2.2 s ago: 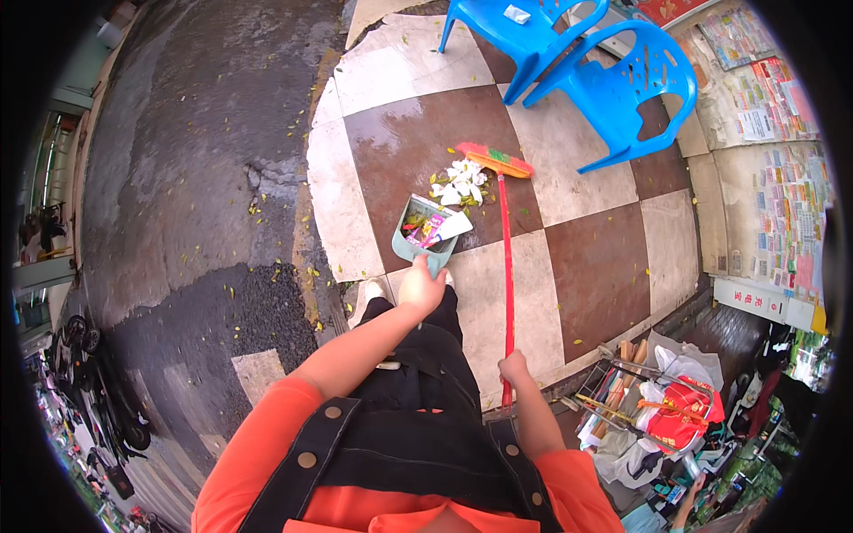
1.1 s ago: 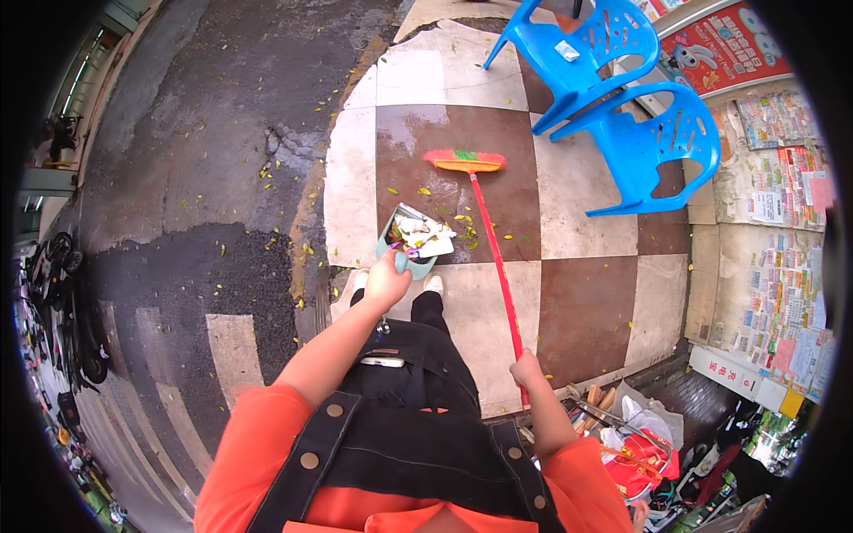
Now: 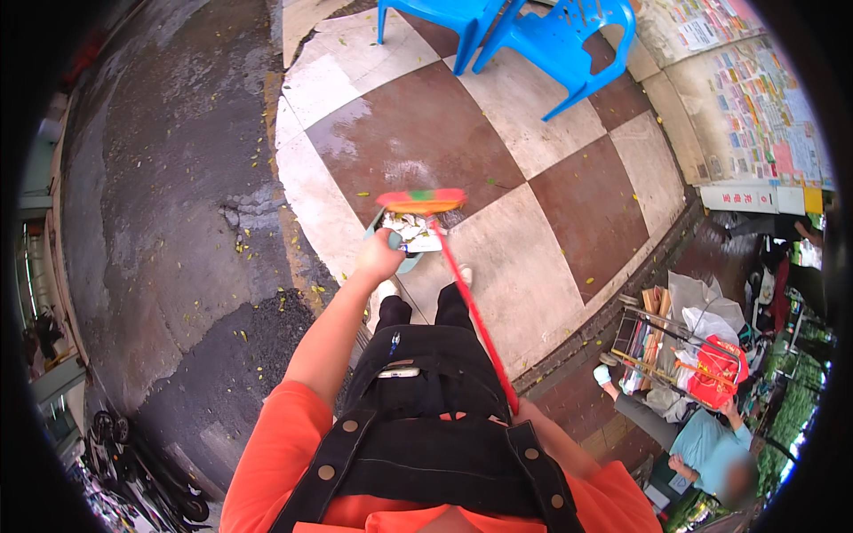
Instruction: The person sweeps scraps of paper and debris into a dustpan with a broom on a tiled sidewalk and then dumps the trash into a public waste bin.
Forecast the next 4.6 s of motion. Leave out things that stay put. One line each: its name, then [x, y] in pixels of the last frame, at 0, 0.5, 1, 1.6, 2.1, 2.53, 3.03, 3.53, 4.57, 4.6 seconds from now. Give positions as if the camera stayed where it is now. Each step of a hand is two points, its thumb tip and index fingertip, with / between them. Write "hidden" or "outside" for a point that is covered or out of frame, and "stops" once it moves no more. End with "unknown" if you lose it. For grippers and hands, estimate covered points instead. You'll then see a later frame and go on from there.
red-handled broom: [464, 286] [485, 243] [434, 217] [482, 260] [445, 290] [488, 244] [476, 239] [490, 245] [675, 205] [678, 204]
pale green long-handled dustpan: [400, 240] [379, 209] [356, 226] [366, 230] [382, 212] [375, 202] [384, 198] [416, 189] [629, 142] [634, 141]
pile of white paper scraps: [414, 231] [392, 199] [361, 213] [378, 219] [396, 205] [386, 191] [398, 189] [442, 186] [631, 142] [635, 140]
left hand: [398, 253]/[392, 235] [353, 250]/[348, 233] [326, 250]/[316, 237] [329, 285]/[329, 266] [336, 230]/[337, 218] [291, 265]/[296, 247] [310, 243]/[298, 245] [344, 205]/[336, 206] [600, 111]/[594, 111] [606, 110]/[599, 110]
right hand: [513, 417]/[514, 409] [562, 400]/[560, 388] [501, 318]/[501, 312] [547, 407]/[549, 399] [497, 426]/[492, 417] [560, 387]/[560, 378] [512, 361]/[512, 360] [586, 374]/[577, 366] [660, 263]/[660, 264] [664, 259]/[663, 259]

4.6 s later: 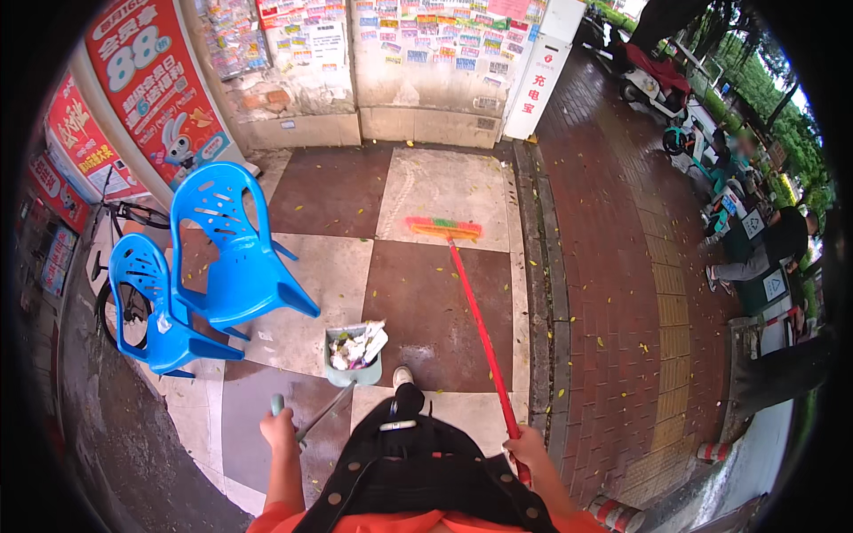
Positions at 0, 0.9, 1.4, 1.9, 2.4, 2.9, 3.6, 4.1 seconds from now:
red-handled broom: [480, 324] [451, 168] [405, 117] [413, 101] [435, 103] [422, 108] [470, 123] [468, 130]
pale green long-handled dustpan: [353, 357] [368, 184] [349, 156] [368, 139] [388, 131] [382, 124] [393, 123] [402, 118]
pile of white paper scraps: [356, 346] [368, 178] [347, 152] [365, 137] [385, 129] [380, 122] [391, 121] [403, 116]
left hand: [287, 413]/[286, 414] [328, 224]/[327, 229] [331, 186]/[331, 189] [373, 157]/[373, 157] [378, 143]/[380, 145] [374, 134]/[375, 137] [372, 130]/[371, 133] [364, 122]/[362, 124]
right hand: [507, 448]/[509, 440] [513, 204]/[512, 205] [459, 123]/[461, 126] [465, 87]/[466, 87] [496, 99]/[499, 100] [478, 102]/[482, 101] [541, 121]/[546, 123] [519, 141]/[527, 146]

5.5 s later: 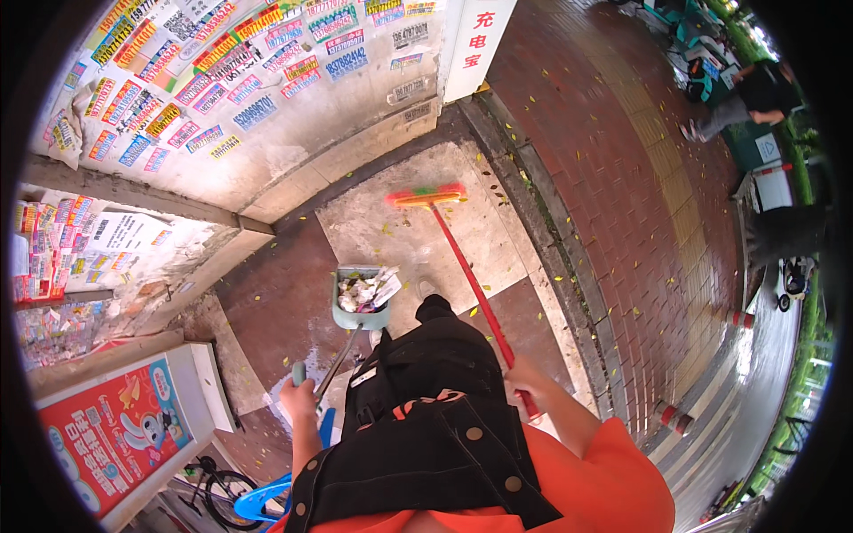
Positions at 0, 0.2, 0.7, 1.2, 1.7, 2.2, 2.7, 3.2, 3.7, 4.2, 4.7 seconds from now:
red-handled broom: [472, 277] [468, 287] [424, 299] [414, 312] [436, 299] [444, 344] [507, 331] [664, 318] [715, 265] [730, 246] [757, 215]
pale green long-handled dustpan: [361, 300] [358, 299] [338, 301] [343, 300] [345, 291] [359, 295] [410, 293] [563, 226] [647, 148] [722, 110] [754, 102]
pile of white paper scraps: [365, 289] [363, 290] [345, 298] [348, 293] [350, 287] [366, 293] [420, 287] [571, 221] [652, 147] [724, 110] [755, 103]
left hand: [308, 380]/[307, 382] [306, 367]/[304, 367] [332, 326]/[327, 324] [356, 318]/[354, 317] [357, 310]/[353, 312] [355, 314]/[352, 317] [355, 327]/[351, 326] [499, 190]/[485, 188] [616, 111]/[613, 111] [705, 74]/[702, 69] [746, 66]/[743, 64]
right hand: [511, 374]/[513, 372] [505, 389]/[508, 386] [424, 381]/[427, 381] [460, 420]/[464, 418] [477, 412]/[482, 407] [496, 482]/[499, 479] [475, 475]/[479, 472] [615, 389]/[617, 378] [719, 280]/[709, 277] [749, 278]/[739, 268] [769, 225]/[768, 228]

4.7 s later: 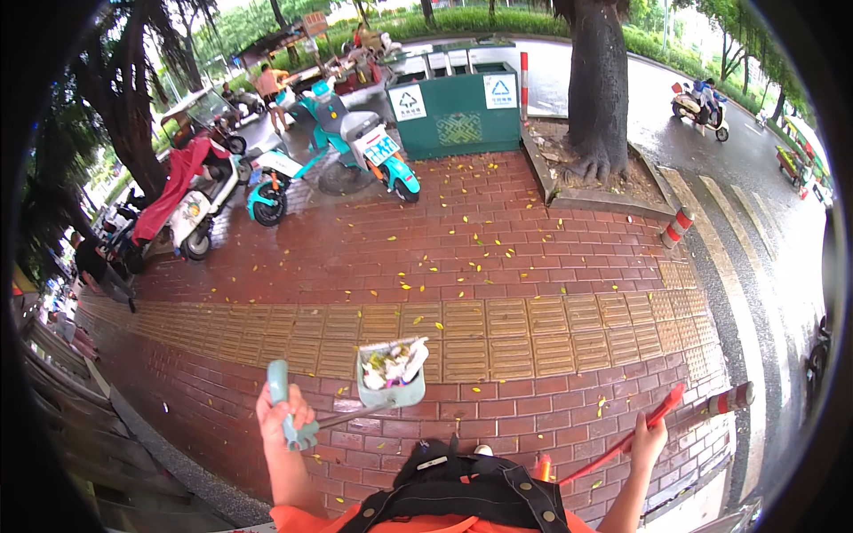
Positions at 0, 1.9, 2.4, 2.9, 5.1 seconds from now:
red-handled broom: [602, 460] [505, 142] [491, 118] [485, 120] [471, 112]
pale green long-handled dustpan: [391, 376] [415, 50] [414, 52] hidden [397, 80]
pile of white paper scraps: [393, 366] [416, 49] [414, 50] hidden hidden
left hand: [286, 404]/[286, 384] [365, 14]/[367, 13] [372, 4]/[374, 6] unknown
right hand: [642, 415]/[643, 419] [497, 147]/[500, 147] [485, 122]/[488, 123] [480, 122]/[483, 122] [468, 112]/[470, 113]

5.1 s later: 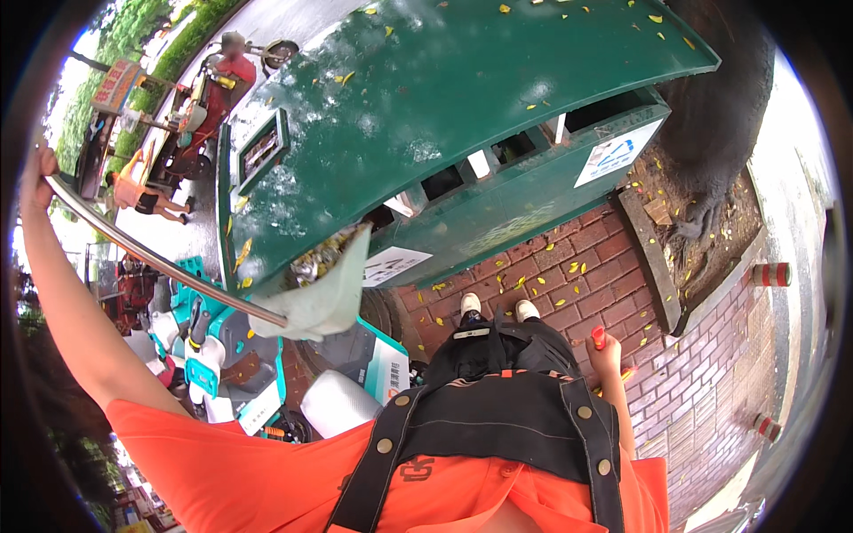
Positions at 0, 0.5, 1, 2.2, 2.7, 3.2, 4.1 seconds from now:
red-handled broom: [600, 341] [627, 326] [630, 399] outside outside [712, 517] hidden
pale green long-handled dustpan: [317, 290] [324, 298] [334, 333] [696, 447] [760, 437] [788, 405] [811, 369]
right hand: [591, 338]/[598, 344] [615, 328]/[622, 334] [614, 389]/[616, 389] outside [667, 530]/outside [724, 509]/[720, 513] [768, 441]/[767, 444]

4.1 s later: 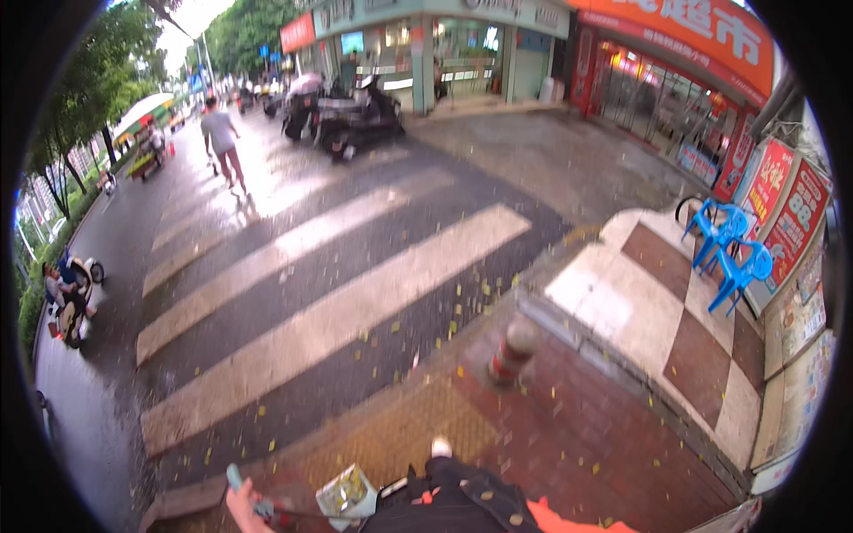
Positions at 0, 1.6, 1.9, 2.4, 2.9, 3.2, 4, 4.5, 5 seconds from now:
red-handled broom: hidden [469, 214] [472, 200] [497, 157] [517, 149] [527, 135] [540, 117] [547, 109] [547, 119]
pale green long-handled dustpan: [346, 497] [401, 159] [423, 143] [460, 123] [480, 111] [488, 115] [508, 106] [518, 103] [522, 99]
left hand: [244, 488]/[243, 492] [368, 144]/[367, 144] [403, 127]/[402, 127] [432, 107]/[432, 107] [463, 100]/[463, 100] [474, 104]/[474, 104] [497, 98]/[496, 98] [505, 96]/[505, 96] [513, 94]/[512, 94]
right hand: [530, 517]/[536, 519] [463, 213]/[465, 214] [464, 200]/[466, 201] [498, 154]/[500, 157] [513, 148]/[514, 150] [529, 135]/[530, 137] [547, 115]/[547, 115] [550, 107]/[550, 108] [543, 118]/[544, 119]

